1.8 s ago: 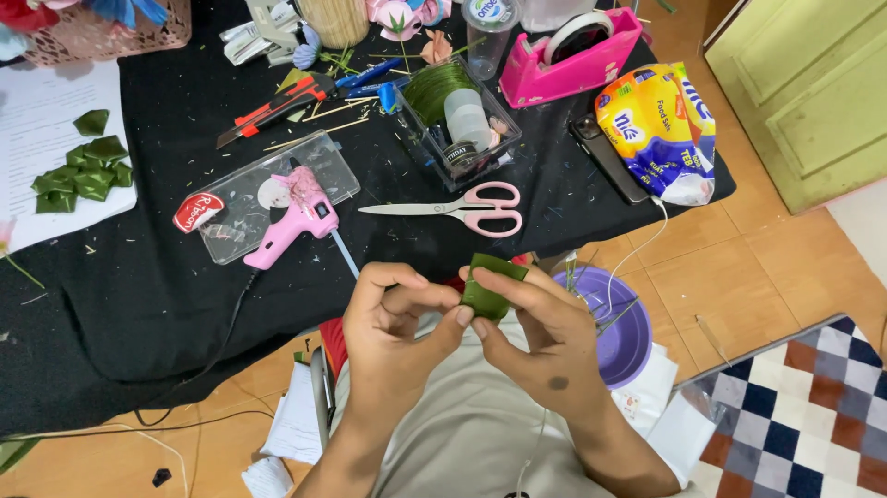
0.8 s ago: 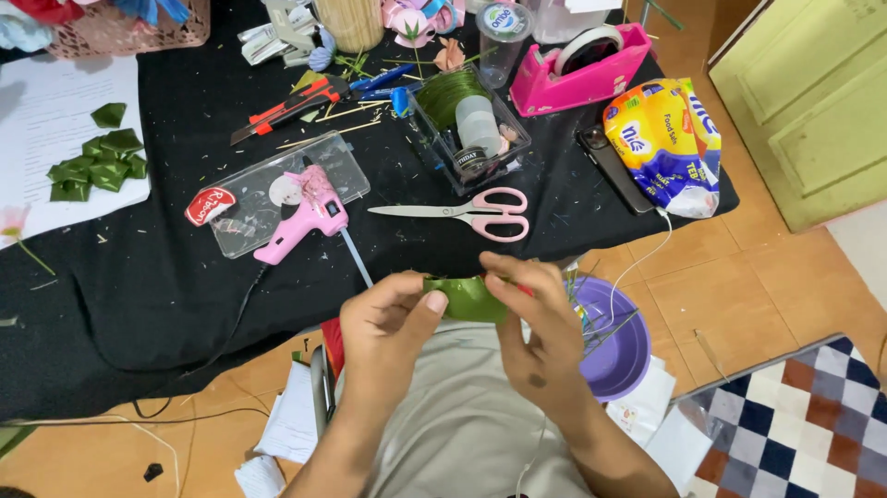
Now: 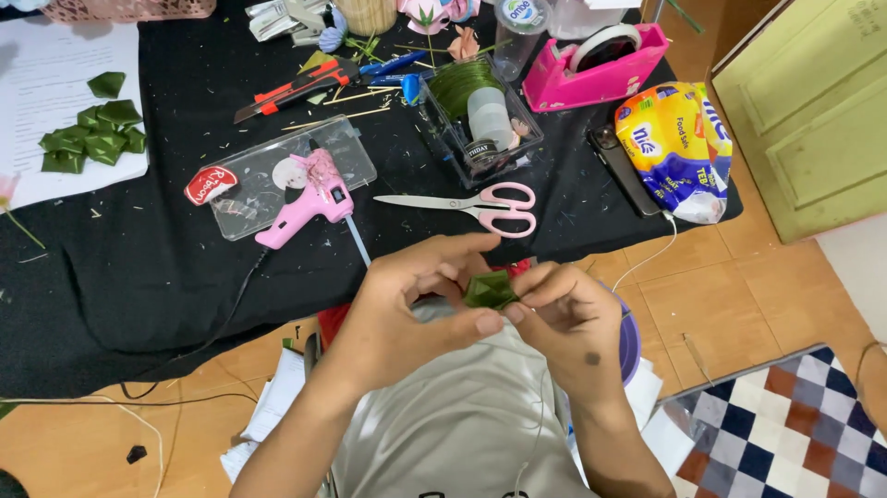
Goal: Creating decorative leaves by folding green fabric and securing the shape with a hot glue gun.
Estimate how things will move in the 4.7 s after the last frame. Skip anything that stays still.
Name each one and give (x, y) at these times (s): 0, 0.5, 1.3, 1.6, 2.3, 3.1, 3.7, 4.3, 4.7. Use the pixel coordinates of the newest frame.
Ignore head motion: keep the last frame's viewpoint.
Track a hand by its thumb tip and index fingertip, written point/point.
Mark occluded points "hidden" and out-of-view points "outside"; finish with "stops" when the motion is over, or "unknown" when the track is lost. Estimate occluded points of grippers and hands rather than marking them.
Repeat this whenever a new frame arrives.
green ribbon piece: (489, 290) (485, 288) (489, 295) (491, 298) (490, 299) (492, 298) (477, 282) (469, 293) (474, 289)
left hand: (501, 323)/(498, 247) (488, 298)/(478, 248) (498, 317)/(489, 247) (496, 318)/(492, 250) (494, 329)/(507, 251) (482, 318)/(479, 314) (472, 305)/(468, 309) (467, 316)/(470, 318) (471, 311)/(469, 317)
right hand: (503, 308)/(523, 307) (509, 313)/(518, 302) (498, 316)/(506, 311) (500, 317)/(514, 315) (498, 318)/(507, 257) (496, 320)/(499, 317) (486, 309)/(506, 278) (484, 312)/(480, 303) (490, 304)/(497, 297)

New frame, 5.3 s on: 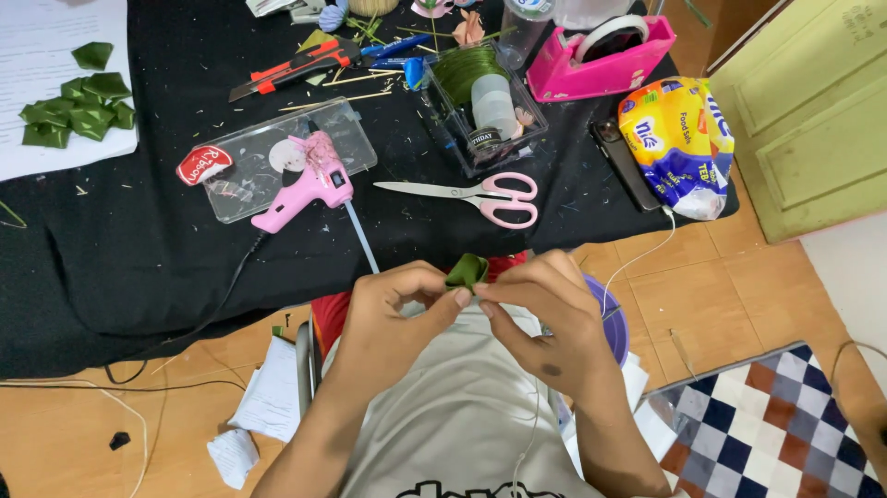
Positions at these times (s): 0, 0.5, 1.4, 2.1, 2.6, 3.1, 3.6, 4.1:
green ribbon piece: (467, 271) (411, 274) (381, 261) (370, 258) (372, 258) (368, 257) (365, 253) (374, 261)
pink-handled scissors: (470, 194) (467, 195) (507, 197) (479, 310) (481, 310) (484, 309) (491, 302) (498, 302)
left hand: (465, 294)/(463, 302) (422, 290)/(405, 308) (400, 286)/(395, 291) (385, 276)/(384, 272) (386, 276)/(388, 271) (383, 275)/(385, 270) (381, 272)/(381, 271) (385, 278)/(393, 270)
right hand: (483, 297)/(476, 293) (507, 219)/(496, 183) (536, 255)/(530, 198) (481, 375)/(495, 315) (486, 351)/(499, 313) (493, 340)/(501, 310) (494, 332)/(506, 304) (499, 339)/(516, 299)

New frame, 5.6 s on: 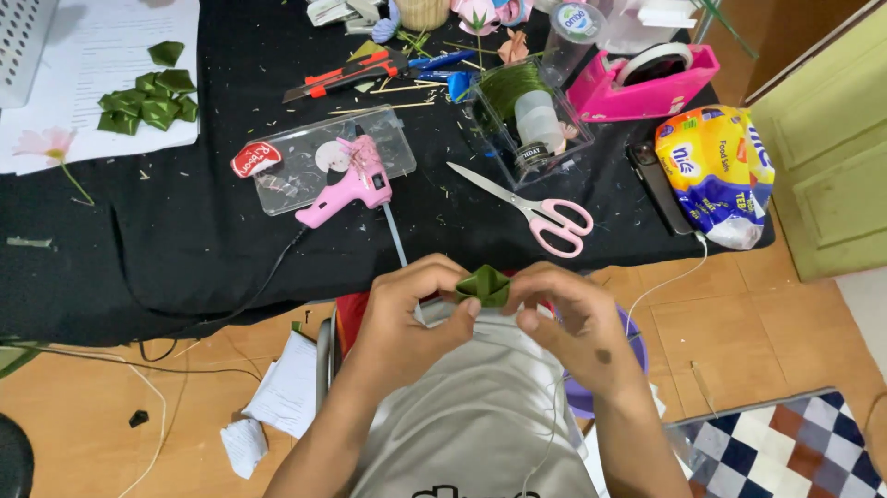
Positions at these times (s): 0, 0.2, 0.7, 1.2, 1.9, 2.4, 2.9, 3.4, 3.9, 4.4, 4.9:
green ribbon piece: (484, 286) (497, 298) (461, 281) hidden hidden hidden hidden hidden hidden hidden hidden
green ribbon piece: hidden hidden hidden hidden hidden (508, 84) (578, 144) (582, 257) (561, 265) (552, 271) (551, 271)
pink hot glue gun: (359, 180) (359, 180) (359, 180) (359, 180) (359, 180) (359, 180) (364, 179) (322, 140) (371, 258) (448, 307) (450, 304)
left hand: (485, 300)/(477, 308) (490, 310)/(489, 310) (440, 293)/(446, 294) (94, 95)/(94, 102) (264, 150)/(253, 128) (316, 158)/(300, 149) (374, 222)/(362, 169) (319, 166)/(330, 129) (391, 296)/(370, 280) (442, 323)/(437, 281) (444, 323)/(438, 280)
right hand: (510, 313)/(503, 296) (497, 315)/(498, 306) (484, 312)/(493, 252) (547, 261)/(532, 285) (512, 118)/(503, 86) (522, 57)/(518, 55) (573, 168)/(566, 148) (569, 269)/(577, 241) (550, 282)/(559, 239) (538, 293)/(547, 245) (535, 291)/(546, 243)

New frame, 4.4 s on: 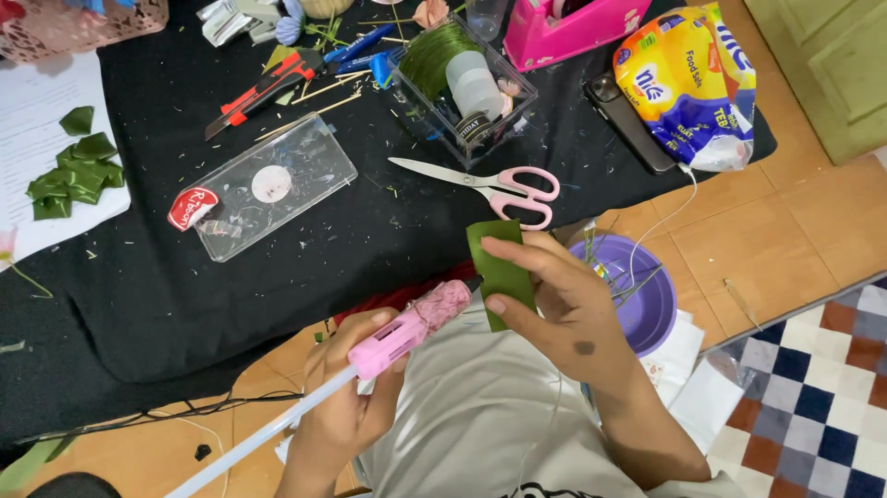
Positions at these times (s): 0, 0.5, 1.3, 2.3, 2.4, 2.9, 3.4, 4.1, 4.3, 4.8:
green ribbon piece: (500, 274) (499, 274) (504, 266) (499, 274) (500, 274) (498, 258) (484, 268) (482, 259) (479, 263) (483, 275)
pink hot glue gun: (405, 332) (405, 330) (399, 334) (378, 288) (329, 259) (266, 212) stops
left hand: (399, 353)/(378, 314) (400, 355)/(379, 313) (393, 362)/(374, 320) (359, 313)/(361, 290) (315, 281)/(301, 254) (388, 288)/(396, 259) (481, 340)/(461, 310) (468, 302)/(456, 291) (468, 305)/(456, 294) (474, 328)/(459, 291)
right hand: (491, 301)/(488, 246) (488, 299)/(485, 244) (491, 297)/(492, 233) (497, 302)/(494, 240) (510, 289)/(498, 236) (497, 281)/(507, 217) (486, 291)/(493, 230) (483, 296)/(491, 243) stops

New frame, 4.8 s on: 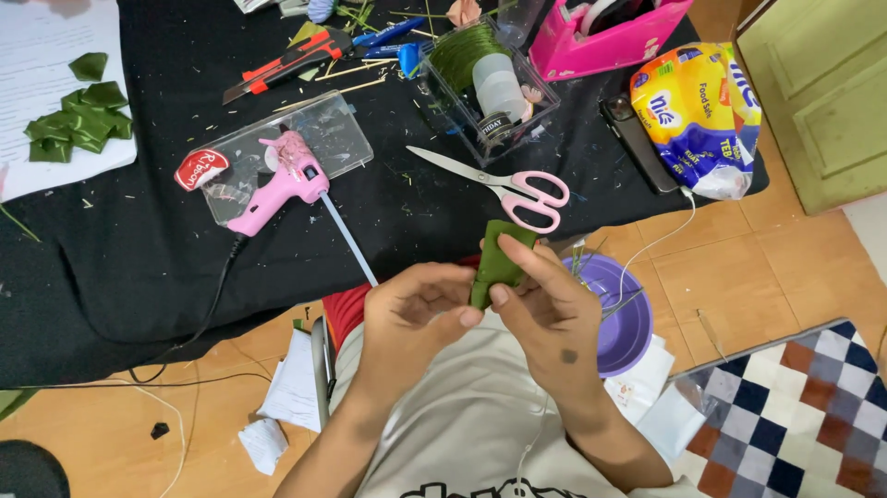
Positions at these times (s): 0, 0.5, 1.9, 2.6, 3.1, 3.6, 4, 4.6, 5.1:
green ribbon piece: (500, 263) (497, 265) (504, 257) (456, 294) (470, 280) (466, 281) (462, 294) stops
left hand: (489, 312)/(475, 276) (471, 309)/(480, 303) (469, 309)/(418, 216) (428, 282)/(433, 252) (481, 307)/(453, 222) (474, 294)/(454, 235) (464, 306)/(454, 242) (470, 312)/(468, 247) (462, 308)/(464, 240)
right hand: (496, 290)/(508, 237) (492, 296)/(498, 245) (495, 291)/(506, 241) (472, 315)/(468, 304) (495, 287)/(514, 271) (489, 295)/(513, 274) (492, 319)/(487, 306) (487, 316)/(488, 311) (479, 324)/(481, 320)

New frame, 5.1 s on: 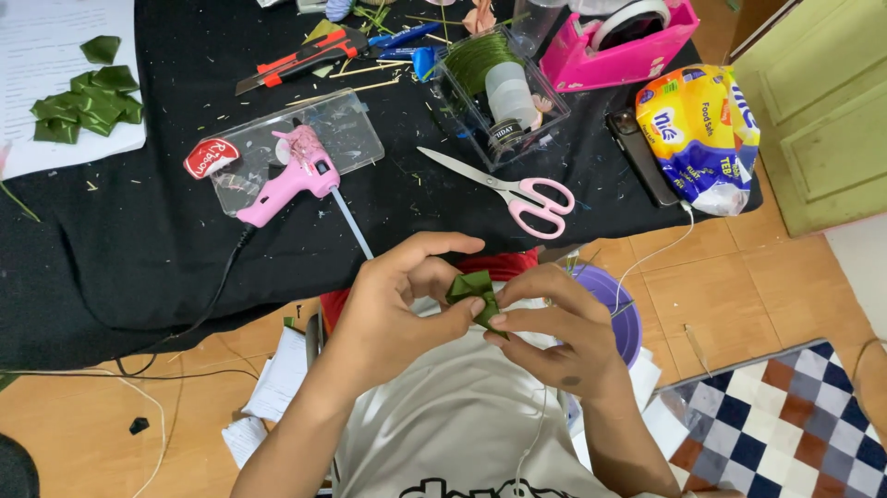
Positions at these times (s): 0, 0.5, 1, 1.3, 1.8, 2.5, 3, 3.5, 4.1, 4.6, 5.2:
green ribbon piece: (475, 295) (477, 298) (481, 298) (479, 296) (483, 294) (491, 304) (488, 303) (508, 262) (501, 346) (495, 370) (496, 352)
left hand: (474, 310)/(480, 243) (483, 315)/(485, 247) (487, 317)/(494, 249) (483, 311)/(491, 246) (486, 309)/(496, 256) (496, 329)/(510, 248) (492, 316)/(513, 247) (504, 306)/(500, 280) (477, 363)/(482, 357) (472, 383)/(482, 379) (478, 370)/(491, 363)
right hand: (489, 327)/(493, 323) (496, 319)/(499, 316) (494, 315)/(504, 309) (495, 327)/(499, 320) (495, 311)/(516, 310) (506, 321)/(549, 302) (505, 324)/(546, 298) (507, 286)/(546, 273) (544, 329)/(510, 342) (515, 390)/(503, 391) (510, 373)/(513, 364)

